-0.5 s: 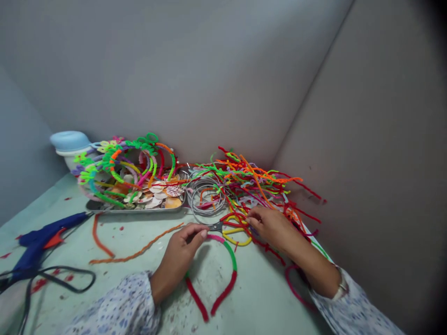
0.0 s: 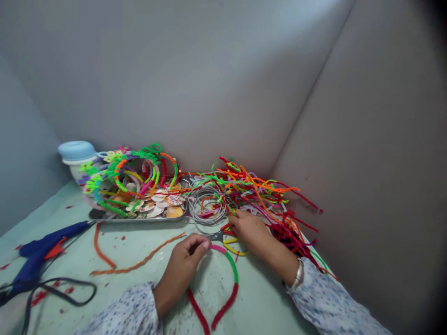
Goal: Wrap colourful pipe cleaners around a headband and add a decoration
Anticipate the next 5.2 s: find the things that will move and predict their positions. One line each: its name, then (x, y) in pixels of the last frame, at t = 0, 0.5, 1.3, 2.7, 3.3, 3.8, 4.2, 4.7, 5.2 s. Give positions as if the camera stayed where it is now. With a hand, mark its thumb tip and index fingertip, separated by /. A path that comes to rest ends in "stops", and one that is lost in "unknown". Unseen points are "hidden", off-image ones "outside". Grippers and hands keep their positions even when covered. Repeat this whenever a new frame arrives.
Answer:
yellow-orange pipe cleaner: hidden hidden hidden hidden hidden (248, 176) (240, 166) (221, 162) (217, 198)
left hand: (210, 241)/(210, 248) (212, 245)/(210, 254) (201, 232)/(204, 241) (236, 190)/(246, 185) (246, 181)/(252, 173) (241, 174)/(245, 173) (228, 161)/(230, 161) (203, 148)/(203, 147) (194, 180)/(193, 180)
right hand: (235, 226)/(232, 227) (235, 226)/(234, 228) (247, 198)/(243, 197) (246, 176)/(245, 180) (250, 185)/(247, 187) (249, 186)/(245, 184) (251, 183)/(246, 181) (252, 185)/(246, 178) (230, 215)/(215, 216)

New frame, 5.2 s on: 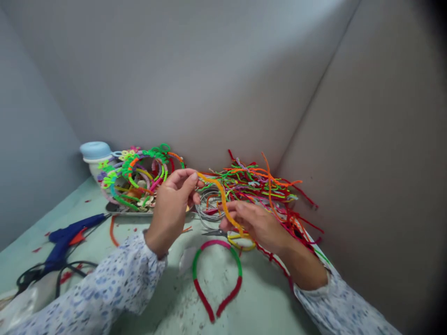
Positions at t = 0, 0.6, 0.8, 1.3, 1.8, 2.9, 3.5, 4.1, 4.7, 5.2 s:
yellow-orange pipe cleaner: (222, 193) (200, 210) (208, 206) (237, 198) (241, 204) (247, 212) (247, 212) (239, 218) (237, 214) (245, 216)
left hand: (201, 176)/(200, 176) (212, 227)/(208, 241) (213, 229)/(210, 240) (219, 240)/(218, 242) (220, 246)/(221, 249) (209, 236)/(203, 247) (210, 238)/(206, 250) (207, 243)/(197, 257) (203, 236)/(198, 252) (205, 245)/(198, 259)
right hand: (234, 208)/(220, 210) (255, 199)/(246, 203) (222, 224)/(218, 219) (231, 218)/(227, 226) (238, 215)/(234, 222) (242, 213)/(242, 221) (239, 214)/(241, 216) (247, 207)/(248, 215) (250, 201)/(250, 204) (260, 195)/(262, 205)

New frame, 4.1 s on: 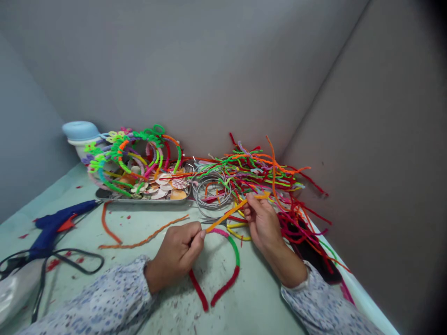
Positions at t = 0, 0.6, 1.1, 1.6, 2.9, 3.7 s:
yellow-orange pipe cleaner: (240, 206) (238, 201) (246, 204) (243, 199) (248, 199) (252, 203)
left hand: (203, 232)/(192, 247) (200, 225)/(194, 242) (202, 234)/(193, 249) (200, 224)/(198, 237) (201, 224)/(197, 238) (200, 231)/(196, 243)
right hand: (250, 193)/(250, 203) (253, 188)/(252, 191) (265, 181)/(267, 192) (268, 180)/(271, 186) unknown

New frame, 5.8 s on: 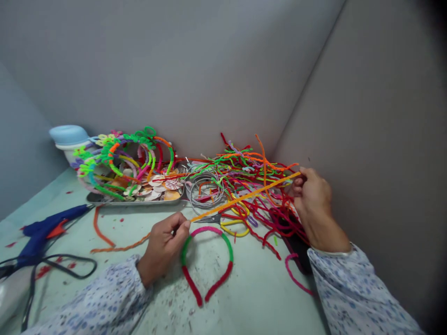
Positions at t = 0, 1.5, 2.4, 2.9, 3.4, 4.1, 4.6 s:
yellow-orange pipe cleaner: (245, 197) (246, 201) (235, 191) (245, 202) (229, 190) (252, 181) (254, 179)
left hand: (187, 222)/(183, 236) (190, 225)/(187, 241) (187, 218)/(185, 236) (194, 225)/(191, 243) (193, 219)/(190, 233) (199, 227)/(202, 219) (201, 228)/(207, 224)

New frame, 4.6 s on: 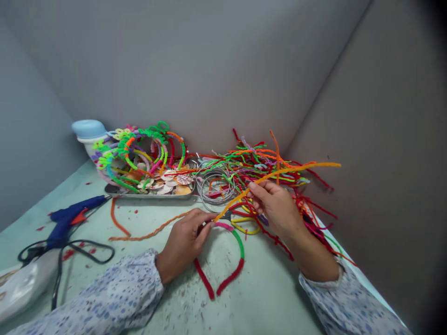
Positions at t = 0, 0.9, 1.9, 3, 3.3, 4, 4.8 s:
yellow-orange pipe cleaner: (270, 176) (261, 180) (239, 194) (230, 216) (229, 217) (227, 221) (220, 217)
left hand: (213, 223)/(219, 219) (213, 223)/(218, 222) (224, 232)/(230, 226) (226, 225)/(224, 240) (225, 223)/(223, 240) (224, 222)/(223, 239) (217, 216)/(218, 233)
right hand: (250, 183)/(253, 191) (247, 186)/(252, 198) (233, 197)/(238, 206) (251, 185)/(253, 192) (253, 183)/(258, 194) (271, 174)/(278, 185) (273, 173)/(276, 180)

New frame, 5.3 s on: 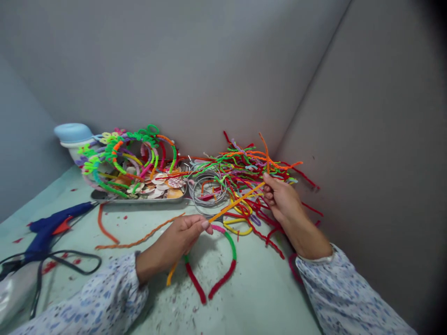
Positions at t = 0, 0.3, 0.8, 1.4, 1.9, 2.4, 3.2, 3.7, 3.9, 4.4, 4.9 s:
yellow-orange pipe cleaner: (213, 219) (212, 218) (216, 220) (222, 214) (227, 211) (224, 213) (219, 221) (215, 223) (217, 222) (213, 217) (213, 217)
left hand: (209, 220)/(209, 235) (210, 219)/(210, 236) (208, 220)/(212, 239) (208, 219)/(208, 232) (209, 219)/(208, 229) (209, 220)/(205, 229) (210, 229)/(208, 232) (205, 226)/(209, 228) (209, 222)/(212, 230) (207, 221)/(209, 223) (207, 220)/(208, 229)
right hand: (261, 173)/(268, 186) (254, 180)/(257, 173) (223, 220)/(215, 217) (223, 221)/(218, 217) (234, 209)/(231, 213) (234, 212)/(231, 216) (228, 220)/(227, 226) (227, 225)/(228, 234) (226, 223)/(226, 229) (226, 218)/(220, 221) (225, 215)/(221, 218)

